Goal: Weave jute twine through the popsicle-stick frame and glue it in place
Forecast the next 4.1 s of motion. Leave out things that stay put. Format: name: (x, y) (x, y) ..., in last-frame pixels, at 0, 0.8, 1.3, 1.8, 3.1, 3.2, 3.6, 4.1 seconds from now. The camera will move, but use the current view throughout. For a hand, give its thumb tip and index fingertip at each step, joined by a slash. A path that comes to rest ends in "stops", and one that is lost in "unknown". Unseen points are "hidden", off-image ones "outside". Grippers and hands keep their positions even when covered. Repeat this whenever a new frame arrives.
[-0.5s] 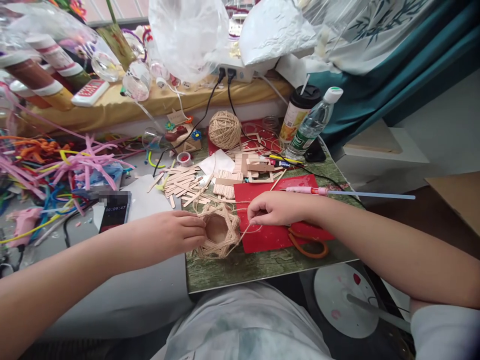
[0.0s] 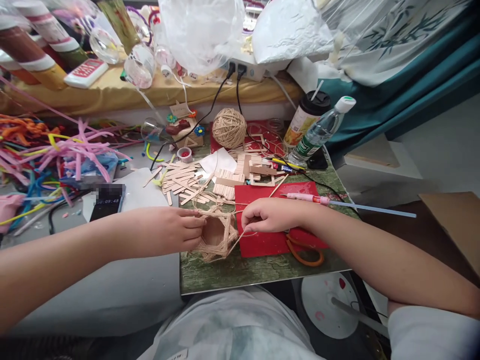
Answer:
star-shaped popsicle-stick basket: (215, 234) (216, 233) (210, 233) (210, 233) (198, 245) (200, 247) (202, 245) (206, 246)
strand of jute twine: (241, 236) (239, 225) (234, 221) (230, 220) (214, 216) (213, 218) (216, 213) (231, 221)
left hand: (187, 236)/(195, 245) (187, 226)/(204, 244) (191, 208)/(200, 207) (198, 209)/(194, 211) (191, 228)/(208, 217) (193, 229)/(211, 219) (197, 226)/(213, 214) (207, 277)/(203, 240)
right hand: (248, 231)/(248, 233) (240, 226)/(240, 226) (236, 233)/(220, 212) (233, 236)/(223, 213) (211, 218)/(214, 220) (210, 218)/(216, 222) (211, 212)/(220, 216) (228, 199)/(228, 196)

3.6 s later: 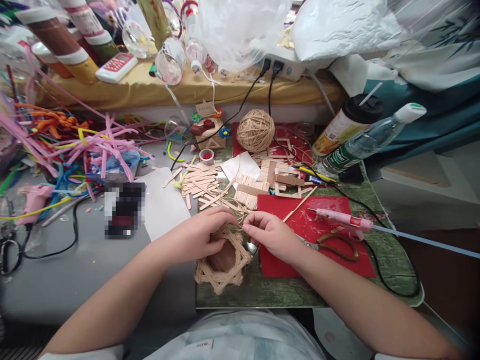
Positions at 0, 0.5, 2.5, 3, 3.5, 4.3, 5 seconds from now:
star-shaped popsicle-stick basket: (223, 259) (228, 261) (224, 228) (224, 242) (236, 269) (234, 270) (239, 226)
strand of jute twine: (241, 226) (257, 237) (273, 253) (243, 255) (245, 252) (241, 250) (268, 232)
orange-handled scissors: (330, 247) (330, 247) (320, 263) (334, 263) stops
left hand: (220, 238)/(239, 228) (230, 299)/(228, 257) (235, 266)/(224, 247) (231, 275)/(229, 241) (244, 265)/(245, 256) (242, 265)/(243, 258) (243, 240)/(250, 225)
right hand: (239, 227)/(245, 229) (258, 213)/(255, 207) (310, 263)/(300, 259) (250, 267)/(243, 268) (255, 270)/(246, 274) (254, 272)/(249, 272) (360, 236)/(391, 221)

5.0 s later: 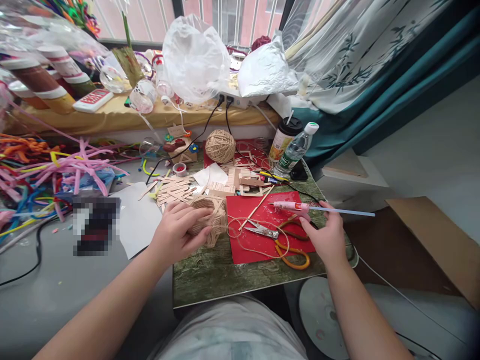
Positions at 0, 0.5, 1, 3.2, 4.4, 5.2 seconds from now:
star-shaped popsicle-stick basket: (206, 220) (207, 219) (181, 246) (192, 234) stops
pink hot glue gun with red label: (294, 207) (308, 207) (291, 205) hidden hidden (233, 237)
left hand: (208, 228)/(212, 215) (211, 243)/(215, 229) (179, 222)/(180, 231) (185, 227)/(191, 228) stops
right hand: (303, 217)/(321, 203) (302, 214)/(306, 210) (278, 215)/(278, 209) unknown

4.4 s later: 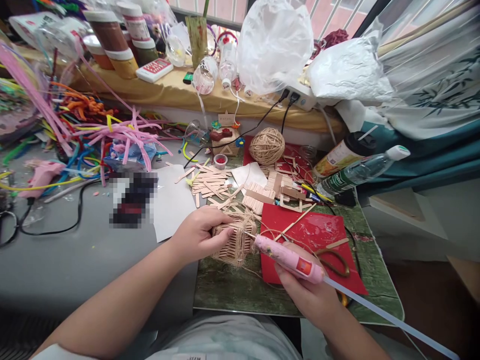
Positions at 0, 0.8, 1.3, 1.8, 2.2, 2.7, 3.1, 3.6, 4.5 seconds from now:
star-shaped popsicle-stick basket: (235, 241) (235, 240) (218, 199) (223, 198) (226, 205) (223, 214) (229, 227) (224, 228) (229, 222)
strand of jute twine: (270, 231) (270, 231) (270, 231) (270, 231) (270, 231) (228, 252) (255, 238) (239, 236) (234, 239)
pink hot glue gun with red label: hidden (293, 262) (357, 231) (355, 237) stops
left hand: (230, 229)/(235, 230) (230, 230)/(233, 231) (199, 194)/(202, 195) (211, 197)/(211, 200) (213, 200)/(214, 202) (215, 210)/(217, 209) (223, 226)/(223, 223) (224, 236)/(219, 228) (231, 240)/(218, 228)

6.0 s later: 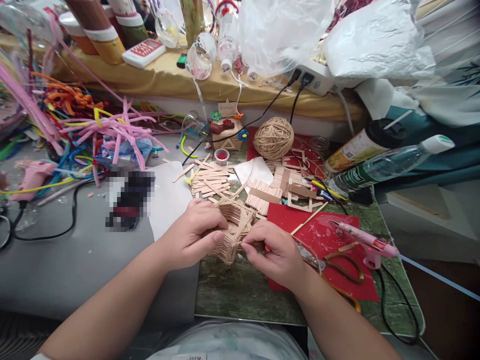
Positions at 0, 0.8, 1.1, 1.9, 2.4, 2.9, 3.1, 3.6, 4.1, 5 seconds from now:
strand of jute twine: (240, 245) (239, 246) (241, 242) (244, 235) (247, 231) (245, 230) (248, 231) stops
left hand: (228, 236)/(222, 238) (231, 245)/(221, 237) (231, 240)/(218, 234) (233, 236)/(220, 232) (229, 237)/(220, 232) (224, 225)/(221, 231) (213, 208)/(224, 213) (201, 188)/(203, 186) (198, 182)/(196, 183) (205, 192)/(202, 186)
right hand: (244, 245)/(244, 251) (245, 247)/(245, 250) (245, 246)/(244, 246) (253, 236)/(252, 239) (255, 231)/(255, 233) (254, 231)/(254, 232) (254, 231)/(255, 233) (254, 236)/(256, 238) stops

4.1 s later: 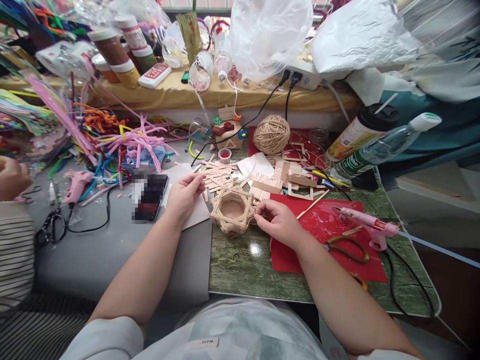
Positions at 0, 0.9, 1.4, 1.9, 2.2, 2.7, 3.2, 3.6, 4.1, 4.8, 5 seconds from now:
left hand: (203, 177)/(202, 178) (210, 184)/(208, 180) (203, 176)/(204, 181) (200, 175)/(201, 178) (204, 178)/(205, 175) (203, 181)/(201, 181) (210, 185)/(208, 179) (235, 234)/(244, 216) (237, 228)/(238, 221) (242, 228)/(236, 221) (242, 229)/(236, 221)

